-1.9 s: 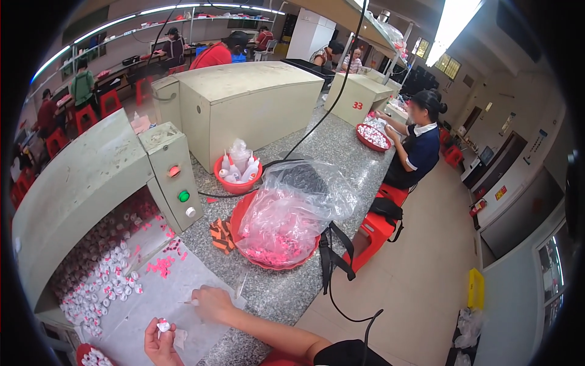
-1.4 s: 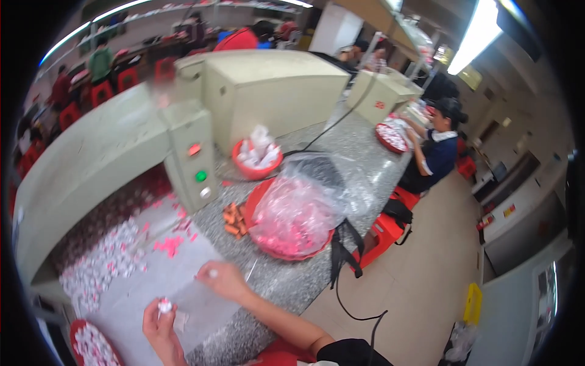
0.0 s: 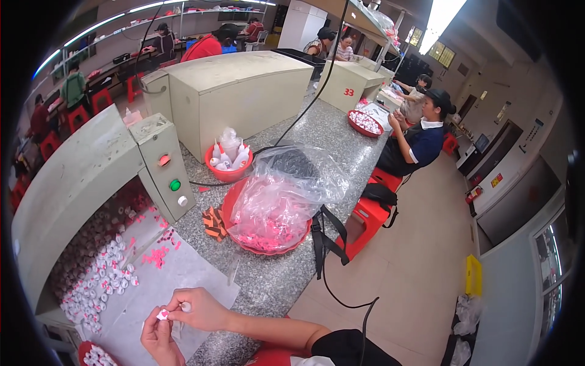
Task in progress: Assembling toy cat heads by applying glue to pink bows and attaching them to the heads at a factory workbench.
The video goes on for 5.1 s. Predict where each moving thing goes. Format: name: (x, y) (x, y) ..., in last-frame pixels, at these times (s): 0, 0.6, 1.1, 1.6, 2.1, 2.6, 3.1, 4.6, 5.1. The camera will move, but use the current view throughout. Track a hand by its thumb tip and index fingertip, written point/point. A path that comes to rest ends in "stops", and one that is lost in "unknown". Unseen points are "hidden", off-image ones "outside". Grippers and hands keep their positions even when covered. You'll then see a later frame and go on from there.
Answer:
translucent squeeze glue bottle: (186, 307) (184, 316) (189, 311) (186, 318) (187, 324) (186, 304) (187, 306) (183, 332) (183, 334)
white toy cat head: (163, 315) (166, 319) (169, 328) (168, 333) hidden hidden hidden hidden hidden
white toy cat head: hidden hidden hidden hidden hidden (134, 307) (149, 323) (153, 327) (154, 328)
left hand: (162, 320)/(155, 307) (160, 322)/(150, 309) (171, 329)/(162, 322) (171, 337)/(163, 331) (104, 365)/(93, 359) (128, 312)/(124, 300) (144, 332)/(142, 313) (161, 333)/(144, 320) (160, 334)/(145, 320)
right hand: (171, 316)/(173, 310) (172, 324)/(170, 315) (172, 325)/(171, 321) (170, 334)/(167, 332) (174, 335)/(173, 329) (186, 312)/(177, 291) (183, 307)/(179, 290) (176, 334)/(170, 323) (176, 335)/(170, 326)

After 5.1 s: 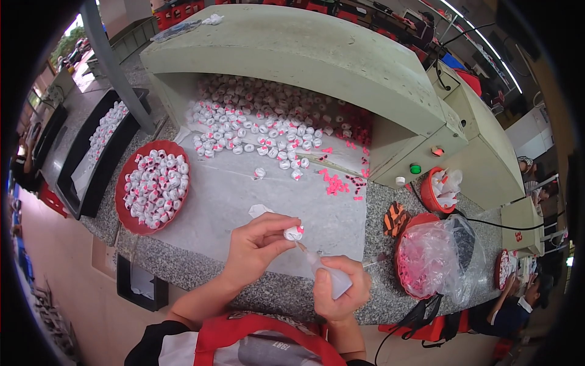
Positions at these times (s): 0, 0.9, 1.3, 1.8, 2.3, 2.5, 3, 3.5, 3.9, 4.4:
translucent squeeze glue bottle: (332, 277) (336, 284) (354, 241) (348, 245) (340, 261) (337, 263) (338, 256) (329, 254) (287, 240) (313, 250)
white toy cat head: (293, 233) (292, 232) (279, 223) (292, 226) (308, 246) (308, 246) (311, 242) (297, 247) (258, 235) hidden
small pink bow: hidden hidden hidden (323, 234) (305, 252) (307, 248) (311, 239) hidden hidden hidden
left hand: (290, 243)/(296, 220) (288, 245)/(291, 218) (278, 237)/(281, 213) (290, 237)/(290, 216) (299, 255)/(307, 236) (301, 253)/(308, 236) (304, 250)/(303, 224) (292, 255)/(293, 240) (252, 242)/(255, 230) (256, 180)/(265, 166)
right hand: (321, 269)/(329, 259) (324, 274)/(333, 265) (350, 243)/(355, 238) (328, 236)/(331, 231) (312, 252)/(318, 244) (310, 253)/(316, 243) (312, 250)/(321, 238) (302, 252)/(306, 240) (261, 240)/(264, 236) (290, 249)/(296, 236)

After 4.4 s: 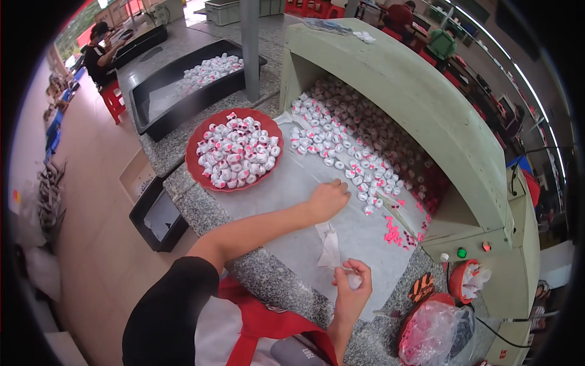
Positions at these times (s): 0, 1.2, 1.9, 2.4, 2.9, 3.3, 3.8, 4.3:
translucent squeeze glue bottle: (354, 280) (373, 306) (369, 298) (367, 297) (368, 297) (366, 300) (373, 311) (374, 307)
white toy cat head: hidden (357, 254) (356, 253) (357, 254) (357, 254) (353, 255) (369, 253) (369, 253)
left hand: (333, 196)/(347, 187) (341, 250)/(352, 228) (340, 248)/(349, 229) unknown
right hand: (336, 269)/(347, 261) (370, 299)/(382, 292) (365, 291)/(379, 283) (363, 290)/(376, 281) (363, 291)/(376, 282) (360, 293)/(375, 284) (368, 305)/(381, 297) (371, 298)/(382, 292)

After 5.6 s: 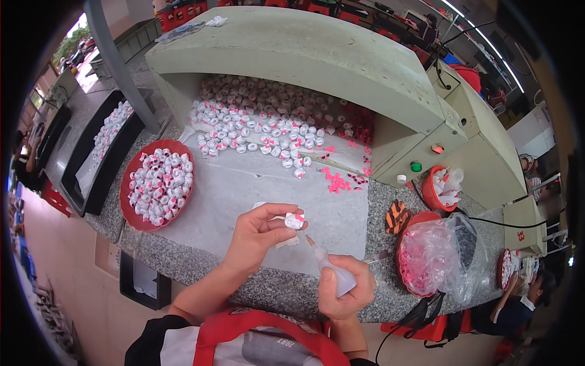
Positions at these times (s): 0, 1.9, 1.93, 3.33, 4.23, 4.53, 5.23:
translucent squeeze glue bottle: (336, 275) (340, 194) (338, 198) (331, 247) (327, 248) (321, 241) (331, 247)
white toy cat head: (294, 221) (271, 223) (271, 222) (295, 229) (296, 233) (293, 230) (302, 240)
left hand: (292, 233)/(294, 209) (273, 235)/(275, 215) (272, 234)/(274, 214) (291, 237)/(294, 218) (291, 239)/(296, 222) (290, 237)/(294, 223) (294, 245)/(298, 234)
right hand: (325, 267)/(335, 256) (338, 198)/(344, 194) (335, 201)/(340, 198) (304, 237)/(309, 233) (302, 241)/(306, 232) (298, 239)/(302, 232) (302, 246)/(310, 236)

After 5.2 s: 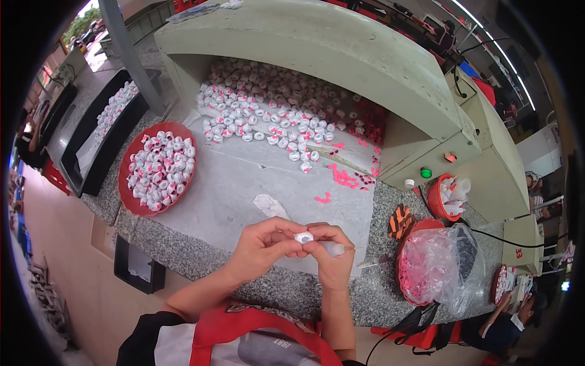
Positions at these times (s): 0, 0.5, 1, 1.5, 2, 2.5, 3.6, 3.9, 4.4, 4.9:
translucent squeeze glue bottle: (334, 248) (288, 230) (290, 231) (302, 245) (313, 246) (354, 241) (336, 268) (338, 270) stops
white toy cat head: (304, 238) (259, 219) (258, 216) hidden hidden hidden hidden hidden hidden hidden
left hand: (296, 243)/(300, 231) (252, 224)/(257, 212) (245, 212)/(249, 203) (236, 132)/(234, 129) (232, 169)/(236, 159) (291, 222)/(300, 201) (293, 231)/(293, 207) stops
right hand: (303, 245)/(313, 235) (262, 224)/(268, 216) (269, 222)/(273, 217) (280, 240)/(288, 225) (298, 247)/(307, 227) (350, 239)/(351, 227) (326, 262)/(336, 251) (327, 260)/(336, 251) (325, 262)/(335, 254) (324, 266)/(335, 257)

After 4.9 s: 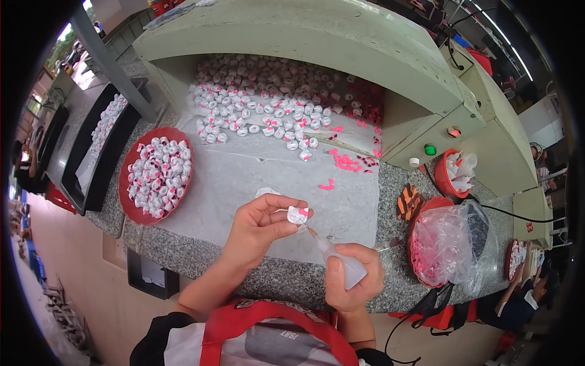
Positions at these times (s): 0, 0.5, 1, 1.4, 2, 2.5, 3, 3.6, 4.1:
translucent squeeze glue bottle: (346, 266) (349, 269) (354, 202) (330, 190) (330, 225) (343, 233) (327, 222) (325, 240) (288, 221)
white toy cat head: (298, 215) (297, 216) (291, 214) (296, 210) (290, 203) (307, 214) (295, 210) (293, 233) hidden
small pink bow: hidden hidden hidden hidden (294, 217) (308, 220) (296, 215) hidden hidden
left hand: (294, 229)/(295, 203) (296, 229)/(296, 202) (287, 227)/(288, 203) (293, 223)/(294, 200) (287, 216)/(287, 195) (299, 224)/(304, 205) (290, 215)/(294, 200) (287, 242)/(289, 223) (177, 170)/(174, 159)
right hand: (331, 259)/(341, 248) (336, 260)/(346, 250) (343, 200)/(348, 196) (325, 191)/(333, 180) (304, 218)/(307, 215) (314, 223)/(323, 216) (304, 217)/(310, 203) (296, 242)/(300, 226) (263, 220)/(266, 213)

